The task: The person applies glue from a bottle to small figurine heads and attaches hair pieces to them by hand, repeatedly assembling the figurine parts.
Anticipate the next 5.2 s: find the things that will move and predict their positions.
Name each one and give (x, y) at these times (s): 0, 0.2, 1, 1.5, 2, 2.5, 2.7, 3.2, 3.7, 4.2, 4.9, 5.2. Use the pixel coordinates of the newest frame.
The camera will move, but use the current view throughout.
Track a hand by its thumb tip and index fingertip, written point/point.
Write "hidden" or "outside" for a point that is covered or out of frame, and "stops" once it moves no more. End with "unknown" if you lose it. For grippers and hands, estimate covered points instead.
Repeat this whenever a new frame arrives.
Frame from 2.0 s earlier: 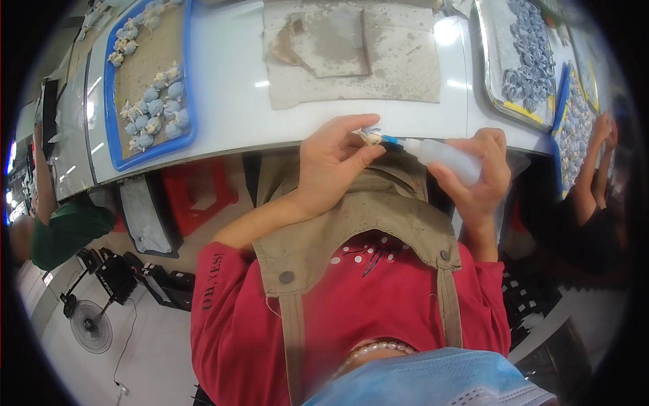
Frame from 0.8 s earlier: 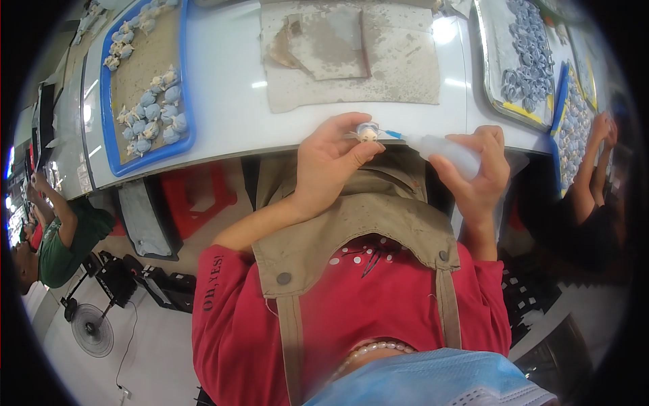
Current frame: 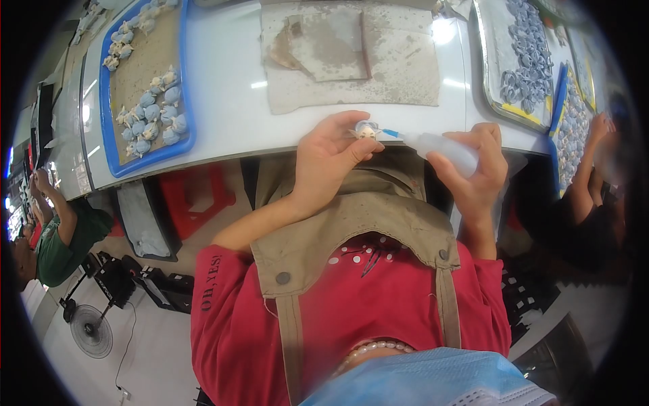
glue bottle with blue nozzle: (445, 152) (445, 150) (402, 51) stops
small figurine head: (366, 130) (366, 129) (373, 126) (404, 135) (410, 134) (412, 141) (410, 142) (433, 148) (422, 148) (410, 145) (416, 165) (421, 172)
light blue hair piece: hidden hidden hidden hidden hidden (514, 82) (541, 114) (521, 141) (423, 149) (411, 144) (416, 165) (421, 172)
left hand: (370, 143)/(365, 117) (369, 142)/(365, 116) (374, 138)/(375, 112) (406, 146)/(404, 121) (412, 143)/(408, 118) (413, 151)/(412, 125) (410, 152)/(409, 125) (434, 162)/(434, 132) (421, 163)/(424, 128) (409, 156)/(413, 131) (414, 175)/(423, 153) (417, 183)/(429, 163)
right hand: (435, 152)/(453, 139) (435, 151)/(453, 140) (466, 71)/(471, 61) (534, 71)/(533, 58) (545, 63)/(543, 52) (515, 93)/(516, 78) (546, 122)/(545, 111) (526, 147)/(522, 133) (428, 162)/(440, 146) (423, 158)/(432, 153) (416, 174)/(413, 136) (422, 180)/(420, 144)

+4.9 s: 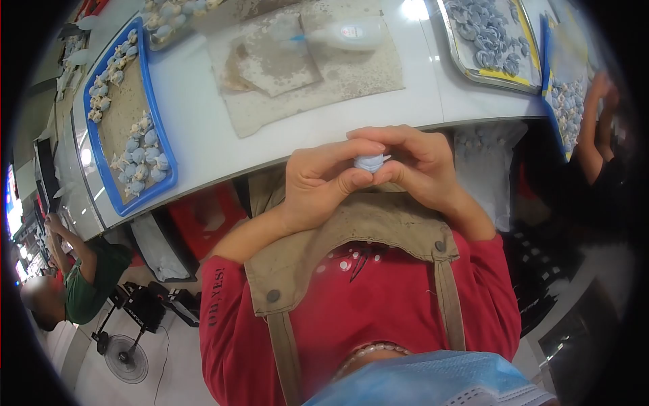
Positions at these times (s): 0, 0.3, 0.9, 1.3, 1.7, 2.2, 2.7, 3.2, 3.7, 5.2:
glue bottle with blue nozzle: (348, 36) (348, 36) (348, 36) (348, 36) (348, 36) (348, 36) (348, 36) (348, 36) (352, 41) (395, 127)
small figurine head: (370, 162) (377, 168) (428, 178) (420, 174) (419, 175) (390, 184) (120, 148) hidden hidden hidden
small figurine head: hidden hidden hidden hidden hidden hidden hidden hidden (267, 113) (302, 135)
light blue hair piece: (370, 162) (377, 168) (428, 177) (420, 173) (419, 175) (390, 184) (120, 148) hidden hidden hidden
blue tray of figurine heads with yellow lining: (566, 96) (566, 96) (566, 97) (555, 87) (554, 91) (559, 63) stops
left hand: (368, 174)/(376, 148) (373, 181)/(383, 157) (424, 184)/(433, 165) (418, 181)/(425, 162) (417, 185)/(426, 159) (390, 198)/(402, 172) (132, 151)/(121, 143) (103, 99)/(97, 95) (267, 126)/(264, 96) (306, 146)/(304, 120)
right hand: (374, 171)/(362, 132) (381, 176)/(372, 139) (556, 126)/(556, 126) (558, 138)/(558, 139) (566, 144)/(568, 147) (400, 191)/(389, 155) (365, 122)/(357, 87) (373, 57)/(369, 40) (354, 57)/(363, 37) (386, 134)/(401, 110)

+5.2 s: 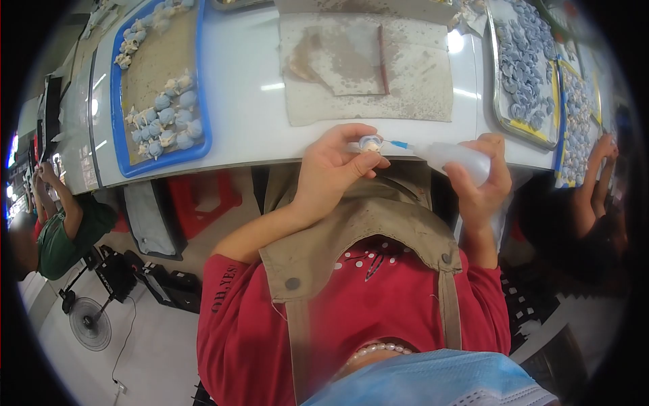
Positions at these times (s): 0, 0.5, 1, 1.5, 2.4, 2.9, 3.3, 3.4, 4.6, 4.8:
glue bottle with blue nozzle: (454, 160) (451, 159) (432, 90) (429, 71) stops
small figurine head: (371, 144) (370, 144) (365, 135) (401, 140) (418, 142) (420, 151) (423, 156) (423, 156) (417, 174) (160, 45)
light blue hair piece: hidden hidden hidden hidden (478, 128) (423, 152) (424, 157) (424, 157) (417, 174) (160, 45)
left hand: (375, 156)/(373, 131) (375, 156)/(373, 131) (366, 142)/(365, 119) (403, 150)/(402, 124) (419, 151)/(418, 123) (422, 162)/(422, 133) (426, 169)/(427, 139) (426, 169)/(427, 140) (403, 179)/(418, 158) (180, 45)/(172, 33)
right hand: (446, 164)/(464, 148) (441, 161)/(458, 147) (453, 88)/(452, 88) (520, 79)/(520, 68) (474, 138)/(485, 125) (430, 170)/(441, 152) (435, 171)/(443, 160) (438, 170)/(444, 160) (419, 190)/(414, 151) (434, 141)/(436, 106)

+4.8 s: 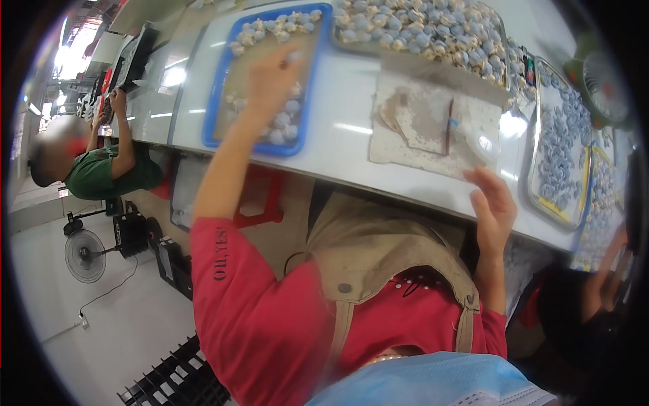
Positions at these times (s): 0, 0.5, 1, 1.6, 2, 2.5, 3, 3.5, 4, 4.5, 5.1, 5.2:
glue bottle with blue nozzle: (480, 140) (480, 140) (496, 189) (482, 222) (485, 221) (485, 222) (471, 163) (477, 160) stops
small figurine head: hidden hidden (435, 182) (433, 196) (429, 191) (432, 191) (428, 177) (455, 192) (465, 199) (450, 194) (461, 201) (462, 205)
light blue hair piece: hidden hidden hidden hidden hidden hidden hidden hidden (478, 208) (451, 195) (460, 203) (461, 206)
left hand: (309, 66)/(304, 54) (285, 36)/(280, 27) (435, 189)/(440, 173) (435, 207)/(438, 186) (432, 201)/(434, 182) (434, 199)/(435, 180) (427, 186)/(430, 165) (456, 202)/(458, 181) (465, 210)/(467, 189) (449, 200)/(454, 181) (460, 205)/(467, 193) (460, 209)/(467, 198)
right hand: (471, 194)/(477, 169) (494, 149)/(500, 136) (498, 191)/(503, 181) (475, 221)/(492, 212) (477, 219)/(492, 210) (481, 217)/(494, 211) (499, 161)/(502, 160) (544, 156)/(547, 153) (476, 216)/(487, 201) (458, 211)/(467, 198) (469, 217)/(475, 211) (470, 219)/(477, 216)

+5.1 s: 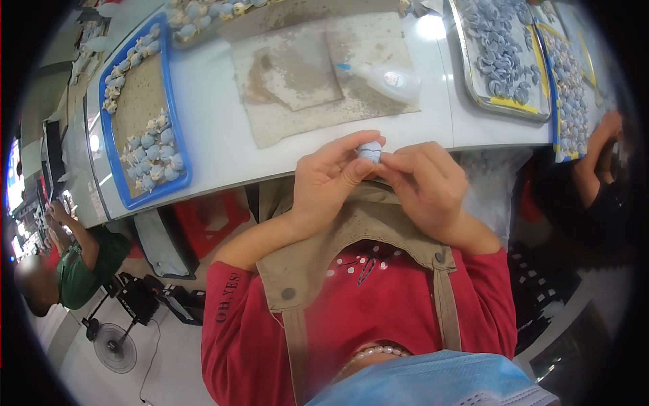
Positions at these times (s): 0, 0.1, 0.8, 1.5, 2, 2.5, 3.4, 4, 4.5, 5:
glue bottle with blue nozzle: (390, 81) (390, 81) (390, 81) (390, 81) (390, 81) (390, 81) (431, 147) (421, 160) (418, 157) (382, 84)
small figurine head: (369, 152) (372, 157) (367, 156) (381, 176) (371, 179) hidden hidden hidden hidden hidden
small figurine head: hidden hidden hidden hidden hidden hidden (337, 146) (334, 156) (333, 153) (314, 148)
light blue hair piece: (369, 154) (371, 159) (367, 158) (381, 177) (371, 179) hidden hidden hidden hidden hidden
left hand: (367, 160)/(377, 136) (370, 165)/(379, 142) (368, 166)/(373, 141) (378, 187)/(386, 163) (361, 187)/(372, 169) (140, 74)/(136, 62) (342, 160)/(339, 129) (341, 169)/(336, 139) (338, 163)/(333, 137) (320, 162)/(315, 129)
right hand: (391, 166)/(394, 157) (393, 170)/(398, 165) (387, 166)/(392, 158) (387, 187)/(374, 150) (373, 192)/(364, 149) (399, 78)/(398, 67) (426, 147)/(436, 132) (403, 168)/(422, 151) (407, 161)/(425, 146) (386, 85)/(394, 78)

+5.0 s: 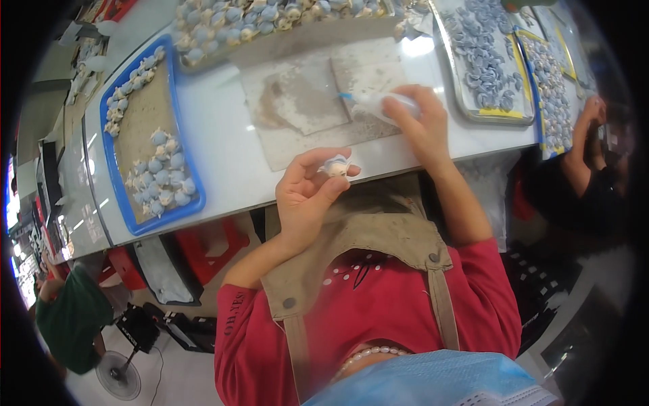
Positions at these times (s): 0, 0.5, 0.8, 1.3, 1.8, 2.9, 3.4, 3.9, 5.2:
glue bottle with blue nozzle: (385, 107) (384, 93) (384, 93) (384, 93) (384, 93) (384, 93) (384, 93) (390, 101) (429, 171)
small figurine head: (336, 167) (360, 165) (386, 157) (379, 168) (373, 170) (381, 191) hidden hidden hidden
small figurine head: hidden hidden hidden hidden hidden hidden hidden (262, 134) (351, 165)
light blue hair piece: hidden hidden (410, 162) (379, 169) (373, 171) (381, 191) hidden hidden hidden
left hand: (342, 179)/(335, 150) (366, 179)/(361, 149) (396, 180)/(387, 140) (384, 181)/(379, 147) (379, 182)/(379, 156) (355, 183)/(364, 158) (138, 85)/(134, 76) (250, 134)/(251, 111) (356, 176)/(350, 150)
right hand: (391, 108)/(397, 100) (470, 56)/(472, 53) (425, 157)/(421, 159) (397, 180)/(400, 165) (399, 176)/(396, 168) (397, 200)/(391, 157) (406, 85)/(402, 70) (395, 112)/(403, 92) (419, 176)/(434, 159)

